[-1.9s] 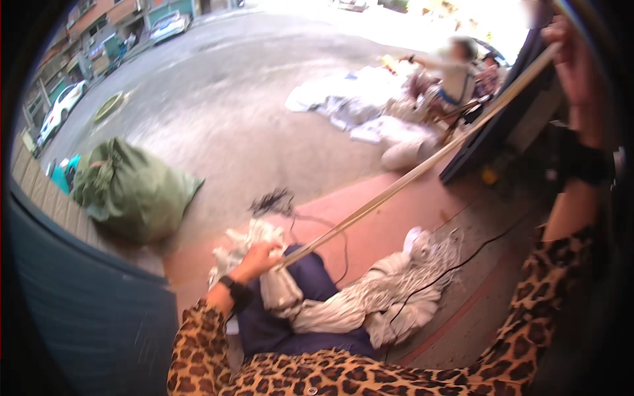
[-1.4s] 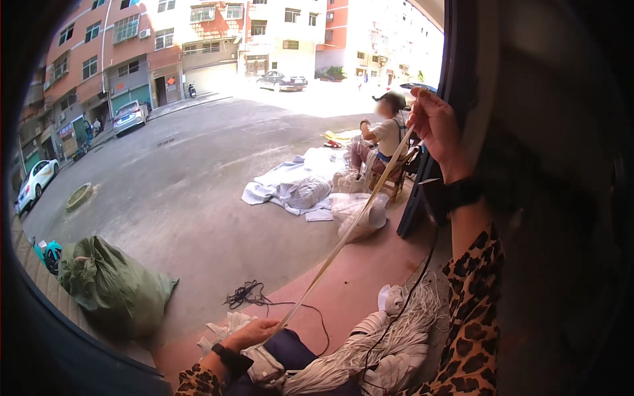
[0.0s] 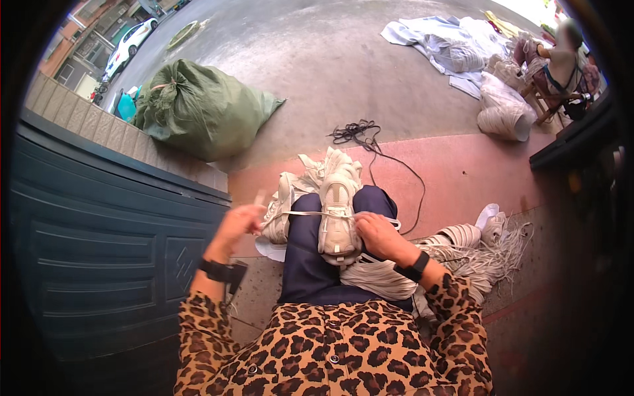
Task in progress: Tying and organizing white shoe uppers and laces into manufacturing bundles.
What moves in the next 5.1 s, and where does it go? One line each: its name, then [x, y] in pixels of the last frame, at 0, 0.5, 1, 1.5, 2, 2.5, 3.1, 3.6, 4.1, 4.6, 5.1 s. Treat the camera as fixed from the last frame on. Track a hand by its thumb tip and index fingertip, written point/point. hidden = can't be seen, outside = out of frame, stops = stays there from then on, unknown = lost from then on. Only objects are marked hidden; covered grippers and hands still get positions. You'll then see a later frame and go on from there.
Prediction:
white shoelace: [332, 214] [336, 208] [335, 208] [336, 209] [336, 211] [338, 211] [370, 192] [353, 192] [425, 219] [340, 216] [336, 214]
left hand: [254, 209]/[260, 210] [322, 227]/[325, 230] [318, 215]/[316, 216] [323, 214]/[321, 216] [324, 229]/[319, 215] [325, 210]/[324, 207] [350, 188]/[349, 187] [356, 186]/[352, 187] [349, 210]/[343, 205] [313, 229]/[315, 228] [312, 214]/[314, 209]
right hand: [363, 233]/[362, 231] [359, 217]/[357, 211] [357, 215]/[356, 212] [357, 217]/[359, 217] [357, 220]/[358, 217] [355, 220]/[352, 216] [352, 224]/[352, 222] [356, 213]/[351, 208] unknown

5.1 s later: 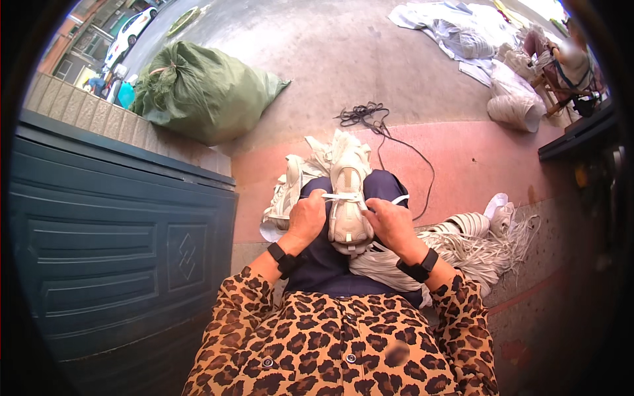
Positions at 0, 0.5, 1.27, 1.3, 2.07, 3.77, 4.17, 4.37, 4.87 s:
white shoelace: [346, 198] [343, 197] [364, 206] [368, 208] [330, 196] [439, 219] [311, 208] [314, 198] [348, 196]
left hand: [321, 199]/[322, 193] [331, 204]/[332, 200] [313, 186]/[314, 182] [306, 181]/[306, 177] [271, 173]/[270, 172] [335, 156]/[340, 165] [106, 159]/[107, 161] [150, 166]/[151, 171] [335, 210]/[340, 214]
right hand: [363, 213]/[369, 211] [344, 207]/[346, 207] [570, 143]/[567, 153] [546, 147]/[542, 157] [349, 214]/[342, 207] unknown

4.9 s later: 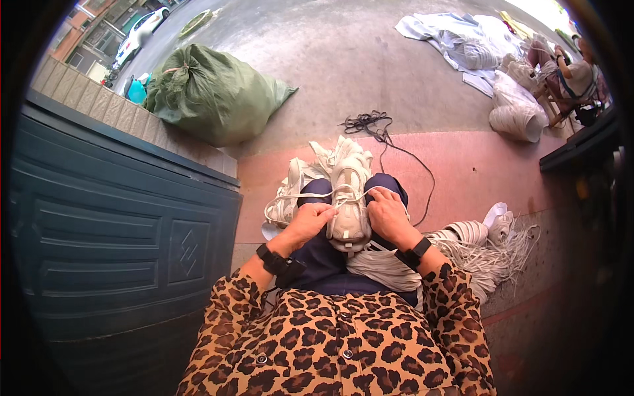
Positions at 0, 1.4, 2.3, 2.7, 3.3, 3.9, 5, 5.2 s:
white shoelace: [347, 198] [346, 193] [345, 194] [345, 196] [346, 193] [346, 196] [357, 179] [359, 188]
left hand: [333, 210]/[338, 214] [327, 201]/[327, 201] [329, 204]/[331, 209] [331, 207]/[331, 207] [342, 216]/[334, 213] [336, 216]/[336, 208] [357, 161]/[357, 155] [367, 169]/[366, 162]
right hand: [372, 211]/[373, 209] [365, 204]/[369, 201] [366, 207]/[372, 207] [365, 209]/[371, 208] [358, 216]/[369, 211] [365, 213]/[368, 213] [360, 209]/[361, 206] [367, 210]/[364, 207]

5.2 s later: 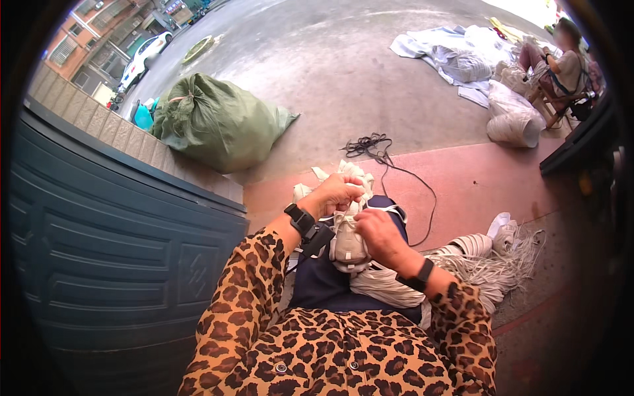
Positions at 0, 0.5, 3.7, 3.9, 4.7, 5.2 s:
white shoelace: [357, 210] [426, 230] [458, 257] [445, 251] [384, 232] [350, 232]
left hand: [364, 191]/[363, 184] [341, 213]/[344, 208] [336, 223]/[335, 222] [338, 226]/[337, 224] [284, 169]/[288, 177] [224, 196]/[223, 203]

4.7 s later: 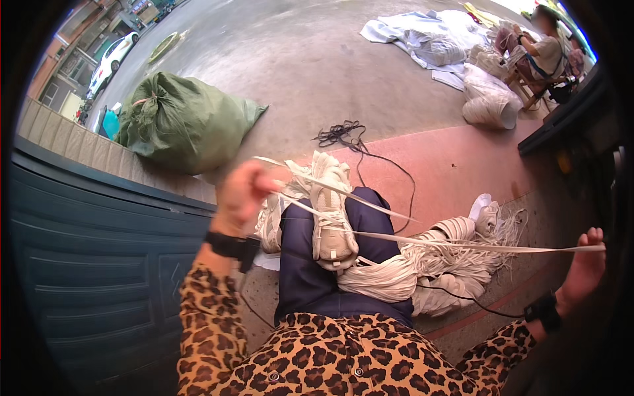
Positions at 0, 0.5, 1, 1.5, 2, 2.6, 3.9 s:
white shoelace: [371, 233] [331, 229] [331, 221] [330, 218] [335, 225] [322, 225] [354, 208]
left hand: [255, 169]/[260, 178] [196, 203]/[196, 211] [307, 232]/[310, 226] [309, 231]/[309, 231] [321, 238]/[319, 237] [310, 246]/[308, 236] [330, 210]/[327, 203]
right hand: [599, 255]/[600, 233] [432, 217]/[430, 210] [357, 227]/[356, 223] [349, 223]/[349, 220] [353, 233]/[356, 230] [342, 238]/[341, 232] [344, 231]/[344, 227]

